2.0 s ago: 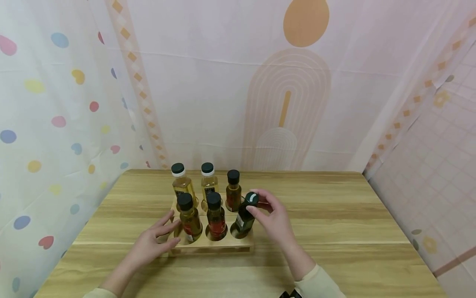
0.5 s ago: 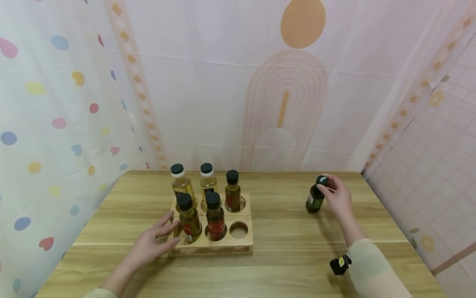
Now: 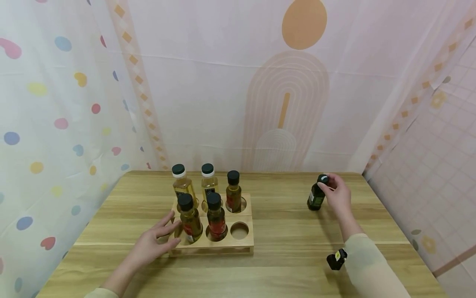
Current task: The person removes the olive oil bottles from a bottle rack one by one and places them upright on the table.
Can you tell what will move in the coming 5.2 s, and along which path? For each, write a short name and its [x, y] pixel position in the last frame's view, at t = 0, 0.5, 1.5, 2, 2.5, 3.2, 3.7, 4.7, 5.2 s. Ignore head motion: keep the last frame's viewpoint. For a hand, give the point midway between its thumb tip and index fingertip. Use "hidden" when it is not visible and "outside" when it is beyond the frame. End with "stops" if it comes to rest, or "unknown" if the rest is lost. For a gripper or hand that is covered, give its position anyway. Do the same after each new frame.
red-label oil bottle with black cap: [216, 219] [216, 219] [216, 219] [216, 219] [216, 219] [216, 219] [216, 218] [219, 214] [236, 210]
right hand: [310, 179] [311, 178] [297, 196] [268, 201] [236, 205] [208, 203] [202, 200] [207, 192] [226, 188]

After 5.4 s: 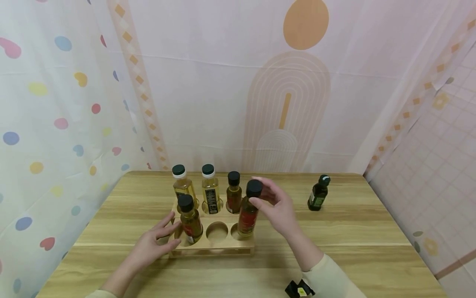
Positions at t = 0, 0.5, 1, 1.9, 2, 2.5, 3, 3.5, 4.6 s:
red-label oil bottle with black cap: [249, 210] [286, 208] [309, 209] [327, 204] stops
right hand: [241, 189] [279, 187] [304, 187] [322, 184] [322, 184] [322, 184] [323, 184] [326, 190] [321, 205]

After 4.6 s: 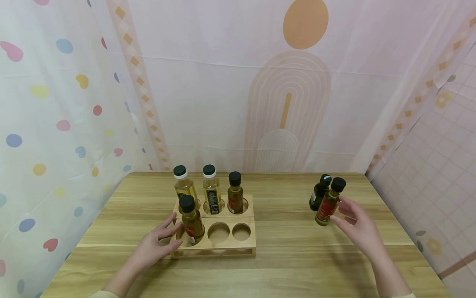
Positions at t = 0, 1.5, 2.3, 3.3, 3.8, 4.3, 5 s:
red-label oil bottle with black cap: [192, 220] [192, 220] [192, 220] [192, 220] [191, 220] [191, 222] [199, 211]
right hand: [323, 205] [235, 220] [200, 218] [178, 205] [175, 203] [174, 207] [185, 191]

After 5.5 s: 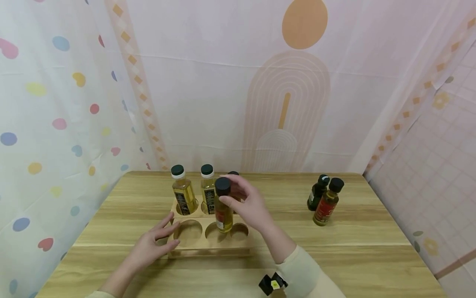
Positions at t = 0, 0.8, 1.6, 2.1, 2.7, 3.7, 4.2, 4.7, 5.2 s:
red-label oil bottle with black cap: [224, 208] [287, 215] [328, 219] [335, 221] stops
right hand: [211, 187] [278, 195] [323, 201] [332, 203] [335, 203] [336, 199] [324, 192] [298, 186] [267, 187]

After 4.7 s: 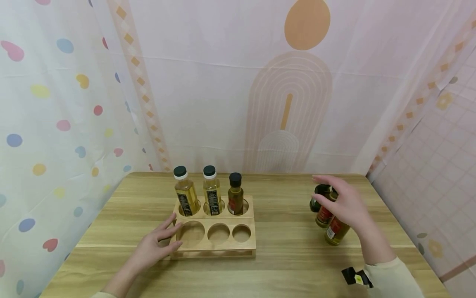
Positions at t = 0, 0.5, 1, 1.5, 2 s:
right hand: [300, 187] [269, 188] [247, 186] [231, 182] [223, 180]

